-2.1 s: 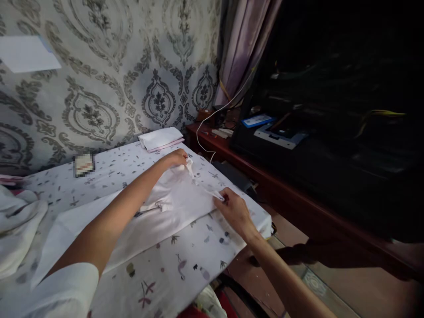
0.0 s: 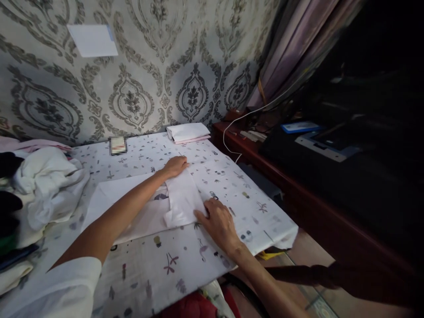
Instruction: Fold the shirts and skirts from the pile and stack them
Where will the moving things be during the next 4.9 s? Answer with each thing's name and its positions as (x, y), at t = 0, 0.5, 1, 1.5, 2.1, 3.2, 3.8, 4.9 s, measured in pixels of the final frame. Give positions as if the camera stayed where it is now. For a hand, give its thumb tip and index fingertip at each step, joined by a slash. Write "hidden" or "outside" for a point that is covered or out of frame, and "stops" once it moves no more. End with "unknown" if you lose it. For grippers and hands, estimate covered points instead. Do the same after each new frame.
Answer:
white shirt with dark print: (162, 203) (160, 205) (104, 213) (96, 216) (114, 218) (122, 211) (130, 209) (144, 184)
left hand: (190, 166)/(187, 167) (177, 168)/(180, 167) (144, 166)/(150, 159) (132, 171)/(138, 170) (150, 172)/(153, 168) (127, 176)/(134, 164) (160, 179)/(167, 174) (141, 171)/(143, 165)
right hand: (198, 208)/(203, 215) (198, 209)/(205, 214) (149, 224)/(142, 227) (127, 238)/(125, 241) (155, 216)/(157, 208) (137, 241)/(128, 238) (126, 257)/(123, 233) (182, 187)/(183, 183)

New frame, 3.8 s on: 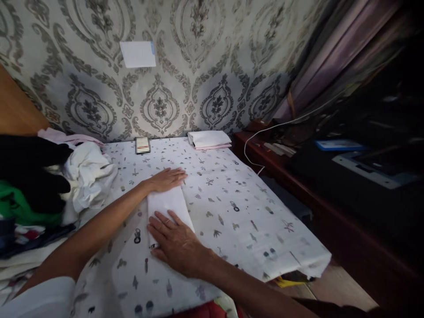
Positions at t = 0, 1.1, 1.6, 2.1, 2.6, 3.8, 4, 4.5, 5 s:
white shirt with dark print: (168, 207) (181, 189) (213, 138) (206, 138) (212, 137) (209, 136) stops
white shirt with small black logo: (89, 172) (89, 172) (89, 172) (89, 172) (89, 172) (112, 191) (165, 218) (170, 229) (174, 231)
cream white garment: hidden hidden hidden hidden hidden (86, 168) (86, 168) (94, 165) (100, 157)
left hand: (183, 182)/(189, 178) (169, 172)/(168, 167) (202, 132)/(197, 126) (191, 137)/(189, 133) (194, 155)/(194, 149) (144, 187)/(149, 184) (193, 254)/(201, 254) (98, 172)/(91, 161) (83, 132)/(83, 137)
right hand: (150, 252)/(147, 228) (207, 193)/(207, 189) (232, 134)/(232, 132) (225, 133)/(224, 131) (206, 138)/(206, 132) (157, 185)/(151, 185) (162, 195)/(160, 186) (168, 191)/(165, 190) (168, 197)/(166, 202)

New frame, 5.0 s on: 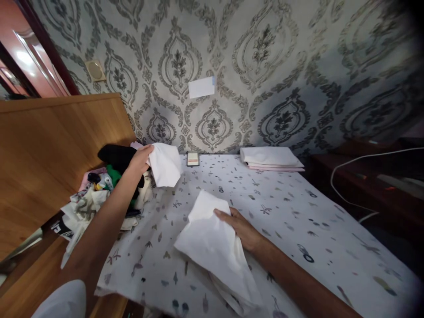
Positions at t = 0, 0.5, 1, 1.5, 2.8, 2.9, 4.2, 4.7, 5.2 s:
white shirt with small black logo: (215, 247) (191, 243) (214, 241) (239, 238) (228, 192) (229, 191) (231, 223) (233, 226) (228, 223)
cream white garment: (164, 165) (162, 171) (151, 186) (155, 186) stops
left hand: (158, 147)/(157, 150) (154, 131)/(156, 137) (152, 151)/(151, 155) (212, 203)/(214, 205) (181, 165)/(179, 169) (183, 162)/(182, 165) (180, 235)/(179, 243) (197, 192)/(202, 191) (191, 165)/(196, 164)
right hand: (214, 211)/(211, 215) (188, 202)/(186, 206) unknown

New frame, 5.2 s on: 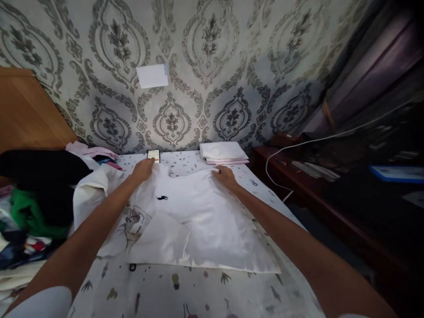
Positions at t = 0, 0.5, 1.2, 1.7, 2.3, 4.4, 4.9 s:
white shirt with small black logo: (192, 219) (193, 218) (193, 222) (180, 231) (179, 233) (188, 225) (189, 234)
left hand: (147, 166)/(154, 164) (157, 168)/(161, 160) (147, 294)/(157, 292) (147, 242)/(153, 239) (154, 211)/(159, 203) (153, 175)/(155, 172) (143, 209)/(152, 211)
right hand: (215, 172)/(215, 172) (217, 168)/(217, 164) (253, 238)/(260, 245) (189, 281)/(184, 261) (173, 254)/(167, 238) (223, 173)/(220, 172) (231, 197)/(226, 197)

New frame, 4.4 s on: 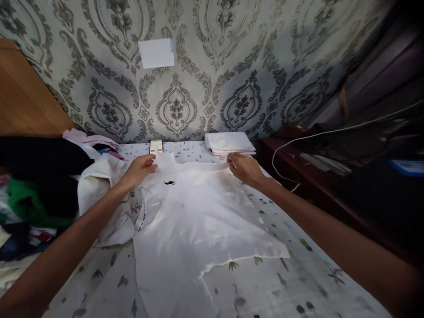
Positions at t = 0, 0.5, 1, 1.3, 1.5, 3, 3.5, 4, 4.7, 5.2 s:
white shirt with small black logo: (195, 216) (197, 225) (197, 224) (198, 222) (195, 224) (194, 225) (198, 205) stops
left hand: (159, 166)/(160, 163) (149, 201)/(158, 203) (165, 198)/(166, 195) (160, 202)/(164, 199) (158, 201)/(164, 199) unknown
right hand: (232, 165)/(228, 163) (239, 189)/(233, 189) (235, 175)/(237, 177) (236, 172)/(234, 174) (237, 170)/(234, 170) (276, 249)/(267, 244) (253, 194)/(248, 194) (262, 203)/(257, 189) (250, 203)/(247, 191) (249, 203)/(247, 190)

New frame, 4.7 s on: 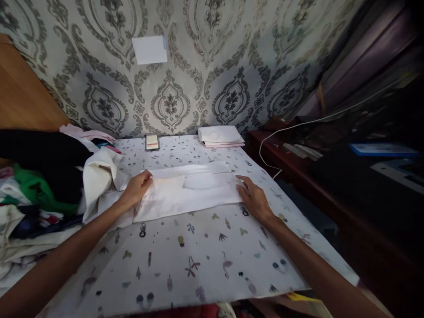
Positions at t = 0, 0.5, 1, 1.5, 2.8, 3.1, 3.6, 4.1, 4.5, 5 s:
white shirt with small black logo: (191, 189) (190, 188) (191, 189) (193, 186) (191, 190) (192, 188) (193, 188) (177, 191) stops
left hand: (152, 181)/(153, 182) (152, 188)/(151, 181) (146, 197)/(149, 191) (173, 203)/(171, 187) (181, 189)/(183, 180) (207, 167)/(210, 165) (218, 163)/(219, 160) (185, 165)/(187, 163) (187, 162)/(183, 161) (176, 170)/(177, 168)
right hand: (237, 185)/(235, 176) (237, 185)/(235, 175) (236, 183)/(233, 173) (169, 195)/(166, 183) (243, 196)/(236, 194) (245, 196)/(248, 196) (244, 189)/(250, 191) (198, 204)/(190, 202) (197, 203)/(189, 203) (191, 209)/(185, 210)

